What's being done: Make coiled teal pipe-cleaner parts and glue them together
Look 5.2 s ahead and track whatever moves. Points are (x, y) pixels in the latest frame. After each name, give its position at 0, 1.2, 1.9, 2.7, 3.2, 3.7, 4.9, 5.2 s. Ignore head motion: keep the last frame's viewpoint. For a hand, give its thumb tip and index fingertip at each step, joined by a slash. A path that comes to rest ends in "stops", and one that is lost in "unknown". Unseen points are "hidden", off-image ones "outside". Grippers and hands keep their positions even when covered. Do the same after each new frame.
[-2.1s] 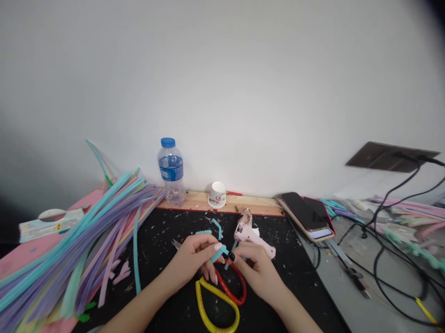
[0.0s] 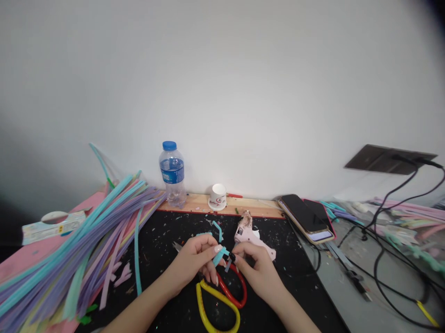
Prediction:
left hand: (223, 244)/(220, 255) (224, 247)/(219, 258) (223, 245)/(220, 257) (222, 245)/(221, 257) (226, 257)/(222, 257) (226, 257)/(222, 259) (226, 251)/(224, 264) (226, 252)/(224, 265)

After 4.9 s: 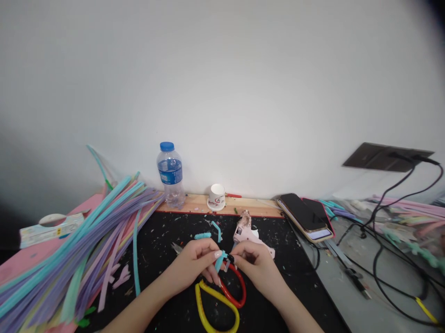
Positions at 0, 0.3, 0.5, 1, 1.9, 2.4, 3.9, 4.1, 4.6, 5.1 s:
short teal pipe cleaner: (220, 260) (221, 261) (222, 270) (222, 290) (224, 251) (222, 248) (222, 250) stops
left hand: (224, 250)/(223, 264) (224, 252)/(223, 265) (225, 258)/(222, 269) (225, 270)/(224, 279) (215, 240)/(212, 253) (218, 255)/(221, 242) (219, 252)/(221, 254) (221, 251)/(222, 252) (218, 254)/(220, 244) (216, 255)/(222, 248)
right hand: (230, 256)/(230, 262) (230, 258)/(230, 264) (230, 262)/(231, 267) (228, 275)/(229, 275) (238, 250)/(235, 254) (237, 252)/(233, 257) (233, 256)/(226, 260) (233, 256)/(226, 259) (232, 257)/(225, 260) (231, 261)/(223, 264)

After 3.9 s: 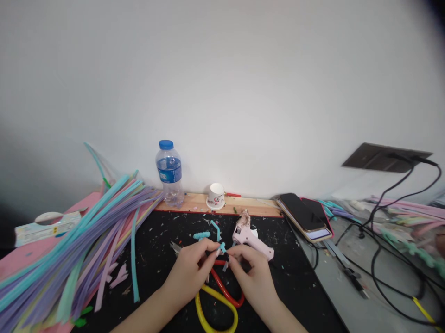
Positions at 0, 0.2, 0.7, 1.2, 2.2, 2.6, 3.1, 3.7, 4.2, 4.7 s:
short teal pipe cleaner: (221, 250) (221, 250) (220, 249) (219, 252) (219, 257) (221, 256) (219, 262) (221, 254) stops
left hand: (218, 252)/(220, 254) (220, 250)/(221, 251) (217, 254)/(219, 243) (215, 255)/(221, 248) (220, 255)/(224, 260) (222, 257)/(225, 259) (223, 255)/(224, 263) (218, 243)/(225, 249) (216, 242)/(223, 236) (209, 234)/(206, 249)

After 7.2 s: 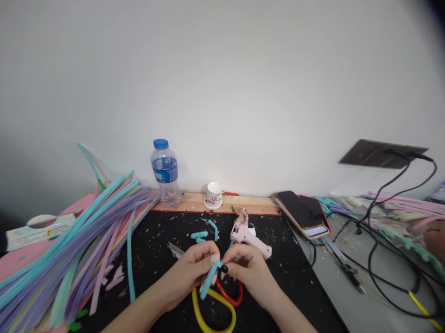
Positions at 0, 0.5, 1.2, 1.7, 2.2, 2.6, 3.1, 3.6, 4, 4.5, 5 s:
short teal pipe cleaner: (212, 274) (218, 251) (216, 255) (216, 252) (218, 254) (216, 254) (217, 255) (214, 265) (214, 260) (211, 268) (210, 271)
left hand: (222, 253)/(216, 265) (217, 258)/(221, 245) (216, 253)/(220, 257) (212, 256)/(219, 248) (211, 255)/(219, 250) (215, 252)/(221, 257) (223, 258)/(222, 257) (220, 255)/(217, 267) (217, 247)/(219, 261) (219, 252)/(216, 268) (220, 255)/(215, 272)
right hand: (221, 266)/(223, 268) (226, 254)/(228, 259) (228, 256)/(220, 260) (227, 259)/(220, 262) (223, 262)/(221, 264) (228, 258)/(223, 263) (230, 257)/(225, 262) (228, 261)/(223, 269) stops

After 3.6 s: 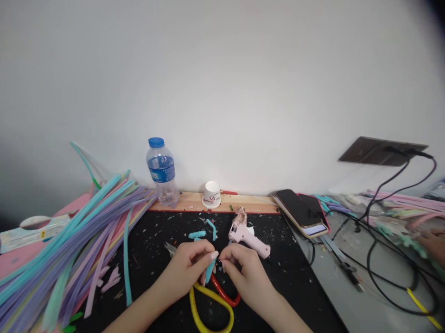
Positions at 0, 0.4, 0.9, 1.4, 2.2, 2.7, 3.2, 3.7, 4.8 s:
short teal pipe cleaner: (211, 265) (212, 260) (209, 268) (207, 271) (216, 245) (216, 250) (215, 252) (214, 249) (210, 262)
left hand: (218, 255)/(215, 267) (215, 247)/(217, 261) (217, 252)/(214, 268) (217, 255)/(213, 272) (211, 249)/(218, 236) (212, 255)/(219, 247) (210, 253)/(219, 249) (211, 249)/(218, 255) (216, 247)/(215, 261)
right hand: (226, 261)/(221, 269) (226, 262)/(220, 266) (224, 261)/(222, 269) (223, 263)/(222, 269) (229, 251)/(229, 258) (224, 255)/(223, 263) (226, 256)/(222, 265) (225, 259)/(222, 269) (225, 257)/(226, 271)

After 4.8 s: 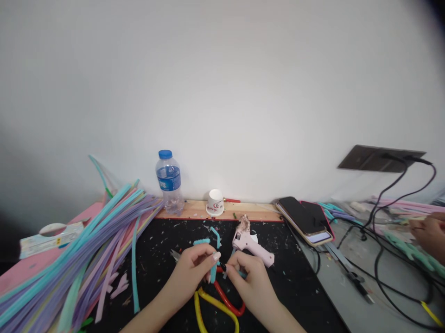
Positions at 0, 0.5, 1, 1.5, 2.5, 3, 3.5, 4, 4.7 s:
short teal pipe cleaner: (215, 268) (214, 269) (215, 269) (222, 249) (224, 248) (224, 247) (223, 247) (225, 247) (230, 267)
left hand: (220, 253)/(219, 267) (219, 250)/(217, 268) (220, 251)/(216, 265) (219, 263)/(221, 240) (216, 256)/(223, 258) (218, 254)/(224, 262) (217, 255)/(225, 256) (218, 254)/(226, 254) (218, 255)/(223, 269)
right hand: (229, 264)/(231, 278) (230, 262)/(234, 277) (230, 262)/(231, 275) (235, 254)/(237, 268) (235, 254)/(231, 265) (234, 256)/(236, 271) (229, 255)/(232, 270) (229, 252)/(232, 269) (228, 266)/(220, 266)

